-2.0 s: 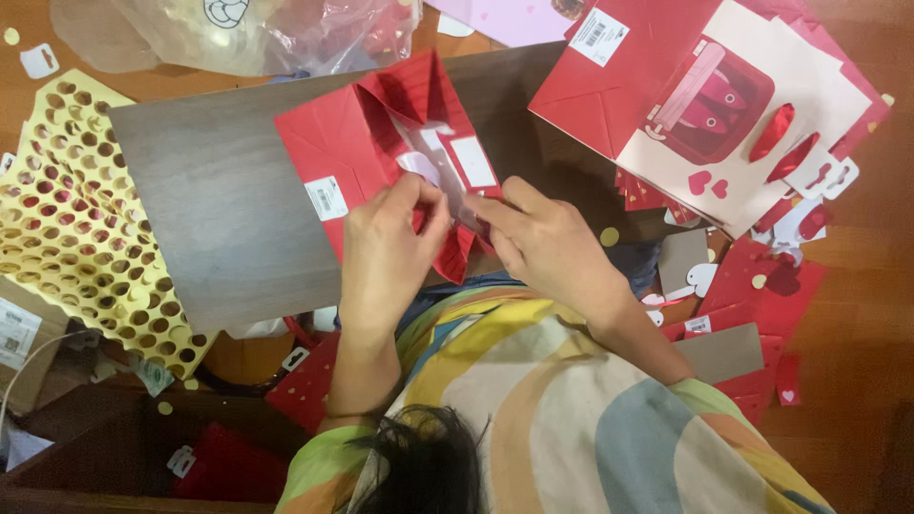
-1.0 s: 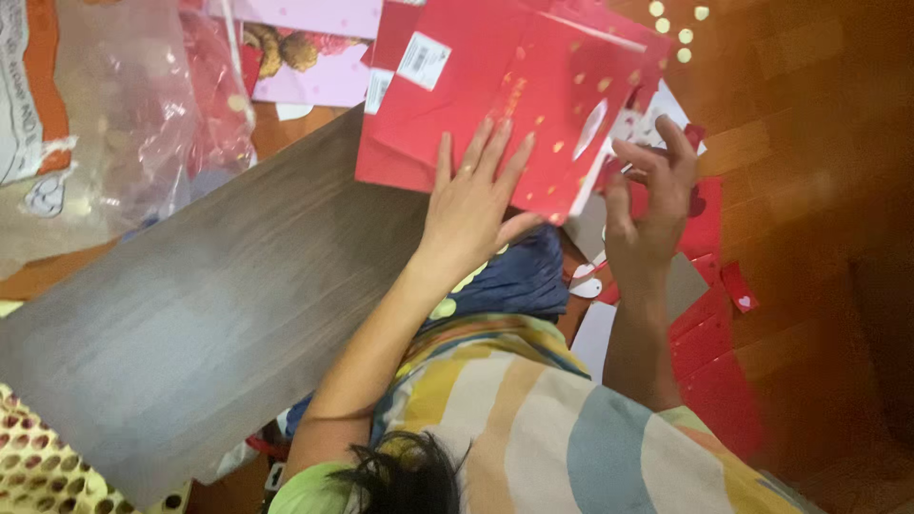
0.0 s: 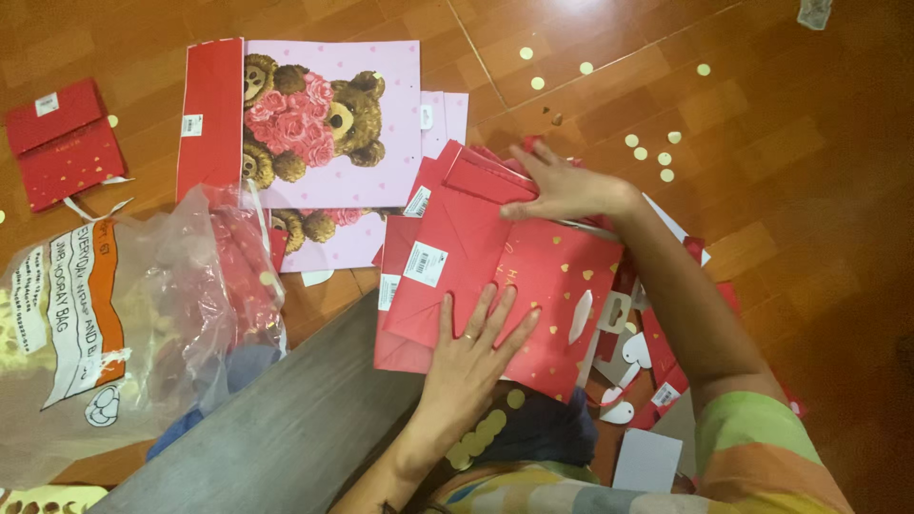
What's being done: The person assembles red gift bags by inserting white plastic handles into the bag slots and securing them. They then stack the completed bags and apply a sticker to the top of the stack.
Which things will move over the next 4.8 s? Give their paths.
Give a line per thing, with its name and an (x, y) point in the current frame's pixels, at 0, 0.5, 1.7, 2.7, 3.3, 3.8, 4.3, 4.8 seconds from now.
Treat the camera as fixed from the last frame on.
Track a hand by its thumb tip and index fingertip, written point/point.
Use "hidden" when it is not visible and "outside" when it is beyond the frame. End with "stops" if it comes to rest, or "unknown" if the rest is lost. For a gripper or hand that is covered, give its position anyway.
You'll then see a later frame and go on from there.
red gift bag with gold hearts: (500, 290) (503, 316) (521, 345) (478, 343) (502, 350) (501, 358) (427, 365) (405, 410)
stack of folded red gift bags: (493, 264) (499, 292) (525, 312) (482, 306) (487, 327) (487, 341) (410, 340) (378, 383)
left hand: (487, 363)/(534, 308) (503, 395)/(540, 343) (518, 410)/(547, 375) (499, 410)/(509, 360) (516, 410)/(529, 372) (514, 414)/(524, 378) (451, 384)/(467, 353) (454, 369)/(444, 350)
right hand: (508, 218)/(520, 150) (495, 232)/(502, 182) (567, 200)/(557, 214) (447, 210)/(471, 213) (465, 308)/(446, 236) (481, 317)/(441, 225) (408, 353)/(311, 276) (383, 423)/(265, 390)

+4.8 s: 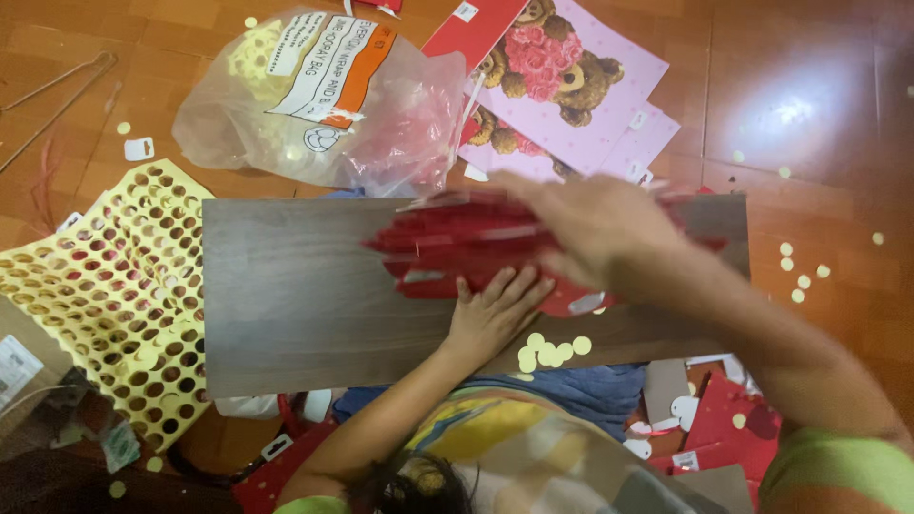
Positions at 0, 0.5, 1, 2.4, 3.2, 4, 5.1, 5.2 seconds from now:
red gift bag with gold hearts: (514, 286) (534, 295) (541, 287) (533, 286) (526, 274) (555, 270) (510, 283) (508, 285)
stack of folded red gift bags: (521, 246) (518, 238) (519, 237) (527, 229) (529, 219) (560, 216) (532, 224) (524, 226)
left hand: (536, 305)/(551, 278) (523, 317)/(555, 292) (545, 342)/(563, 297) (464, 273)/(381, 175) (481, 257)/(419, 165) (486, 252)/(466, 204) (462, 259)/(428, 221) (459, 265)/(415, 221)
right hand: (537, 256)/(496, 169) (553, 286)/(504, 171) (545, 278)/(517, 164) (531, 255)/(520, 183) (506, 263)/(492, 170) (859, 220)/(725, 139) (513, 268)/(523, 203) (508, 275)/(509, 201)

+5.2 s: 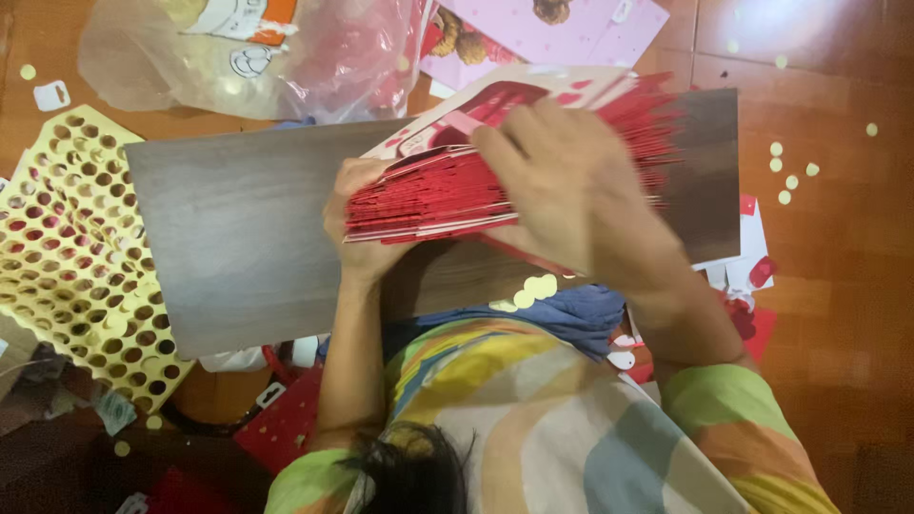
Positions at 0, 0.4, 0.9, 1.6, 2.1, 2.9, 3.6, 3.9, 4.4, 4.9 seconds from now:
red gift bag with gold hearts: (493, 240) (483, 239) (499, 226) (492, 225) (495, 220) (507, 262) (491, 268) (489, 261) (489, 269) (488, 268)
stack of folded red gift bags: (507, 171) (487, 168) (490, 165) (479, 177) (463, 174) (506, 157) (491, 169) (490, 156) (495, 166) (487, 170)
cream and red gift bag with sardine tin picture: (478, 111) (467, 105) (456, 102) (464, 109) (484, 90) stops
left hand: (437, 220)/(382, 173) (498, 275)/(413, 151) (456, 179)/(481, 68) (459, 158)/(463, 116) (446, 162)/(460, 148) (421, 208)/(386, 128) (428, 210)/(400, 135) (428, 215)/(402, 153) (417, 209)/(414, 197) (418, 213)/(406, 182)
right hand: (493, 230)/(488, 145) (487, 216)/(462, 135) (517, 205)/(506, 101) (506, 200)/(499, 135) (736, 181)/(698, 92) (533, 219)/(569, 119) (535, 241)/(574, 117) (540, 257)/(581, 105) (591, 180)/(580, 133) (569, 235)/(612, 80)

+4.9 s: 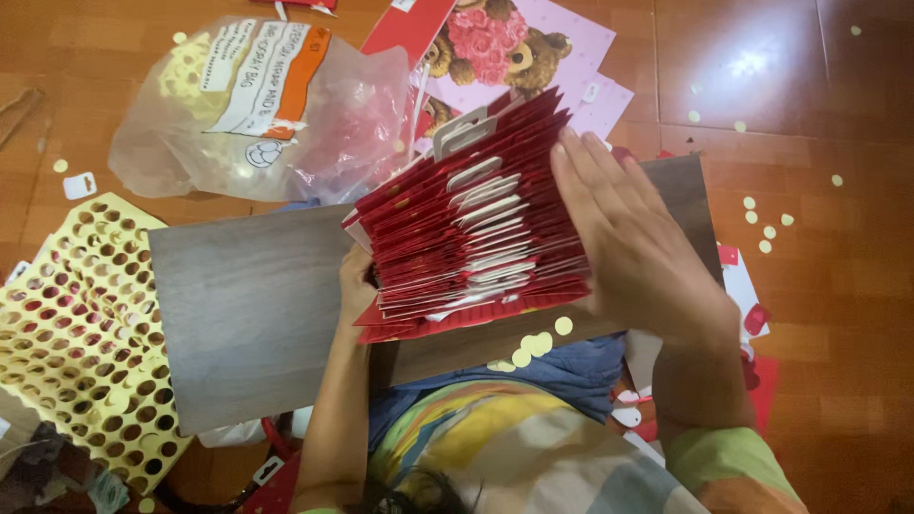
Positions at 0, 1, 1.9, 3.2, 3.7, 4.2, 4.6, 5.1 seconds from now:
red gift bag with gold hearts: (478, 314) (488, 341) (439, 230) (439, 253) (436, 242) (435, 237) (434, 233) (369, 225)
stack of folded red gift bags: (471, 226) (485, 244) (448, 228) (449, 264) (446, 263) (448, 261) (450, 258) (479, 320)
cream and red gift bag with sardine tin picture: (467, 156) (467, 156) (467, 156) (467, 156) (467, 156) (465, 172) (478, 77) (509, 202)
left hand: (413, 266)/(401, 240) (428, 260)/(410, 222) (377, 229)/(366, 208) (470, 269)/(460, 218) (499, 262)/(462, 207) unknown
right hand: (547, 280)/(567, 150) (518, 219)/(515, 91) (559, 212)/(523, 156) (480, 261)/(472, 211) (502, 150)/(503, 136) (488, 181)/(506, 168) (558, 71)/(571, 59) (599, 128)/(611, 114)

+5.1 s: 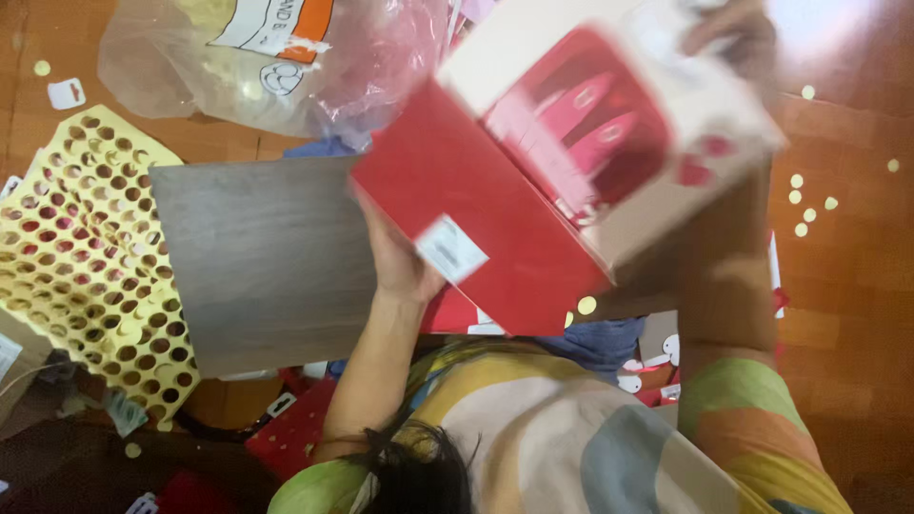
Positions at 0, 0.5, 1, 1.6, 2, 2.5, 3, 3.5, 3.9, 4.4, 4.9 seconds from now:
cream and red gift bag with sardine tin picture: (557, 164) (516, 233) (496, 191) (503, 183) (491, 169) (485, 185) stops
left hand: (374, 198)/(426, 163) (389, 239)/(439, 159) (428, 211)/(371, 158) (492, 211)/(493, 205) (491, 251)/(494, 253) (488, 242)/(486, 255) (489, 230)/(481, 245) (489, 226)/(478, 245) (489, 224)/(482, 241) (489, 223)/(483, 235) (488, 222)/(484, 229)
right hand: (679, 67)/(697, 47) (607, 54)/(588, 44) (542, 203)/(540, 189) (524, 213)/(513, 187) (534, 225)/(526, 240) (522, 253)/(515, 231) (510, 242)/(508, 223) (519, 229)/(509, 215) (520, 228)/(512, 215) (518, 214)/(512, 206) (509, 215)/(514, 211)

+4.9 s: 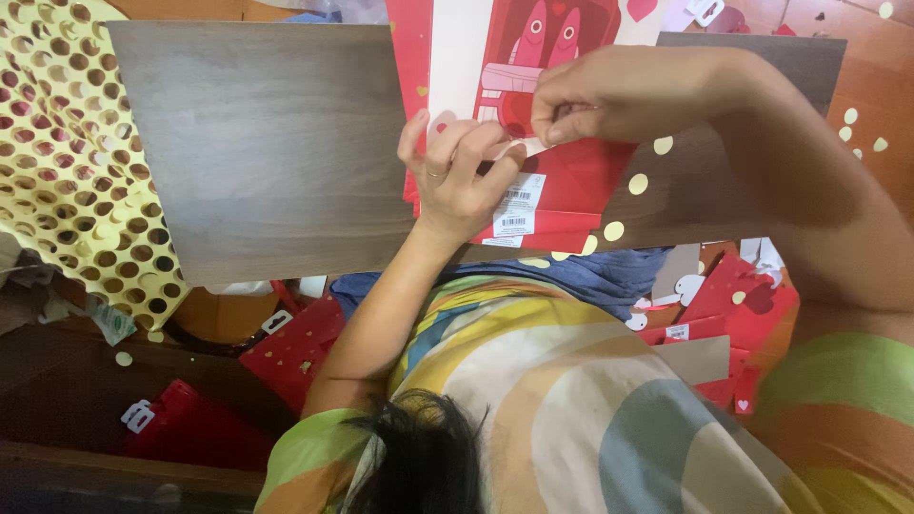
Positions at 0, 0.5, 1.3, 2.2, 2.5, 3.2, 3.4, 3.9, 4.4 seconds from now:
stack of folded red gift bags: (511, 221) (511, 221) (511, 221) (511, 221) (511, 221) (511, 221) (511, 221) (511, 221) (513, 147)
left hand: (521, 146)/(516, 154) (523, 147)/(519, 146) (530, 152)/(521, 159) (530, 156)/(529, 157) (534, 158)/(530, 159) (541, 146)/(540, 132) (547, 143)/(549, 113) (579, 168)/(541, 76) (473, 121)/(378, 63)
right hand: (548, 139)/(552, 136) (546, 140)/(553, 129) (553, 151)/(557, 141) (570, 148)/(549, 146) (566, 152)/(554, 143) (560, 109)/(569, 98) (568, 90)/(581, 68) (590, 89)/(586, 79) (589, 122)/(613, 73)

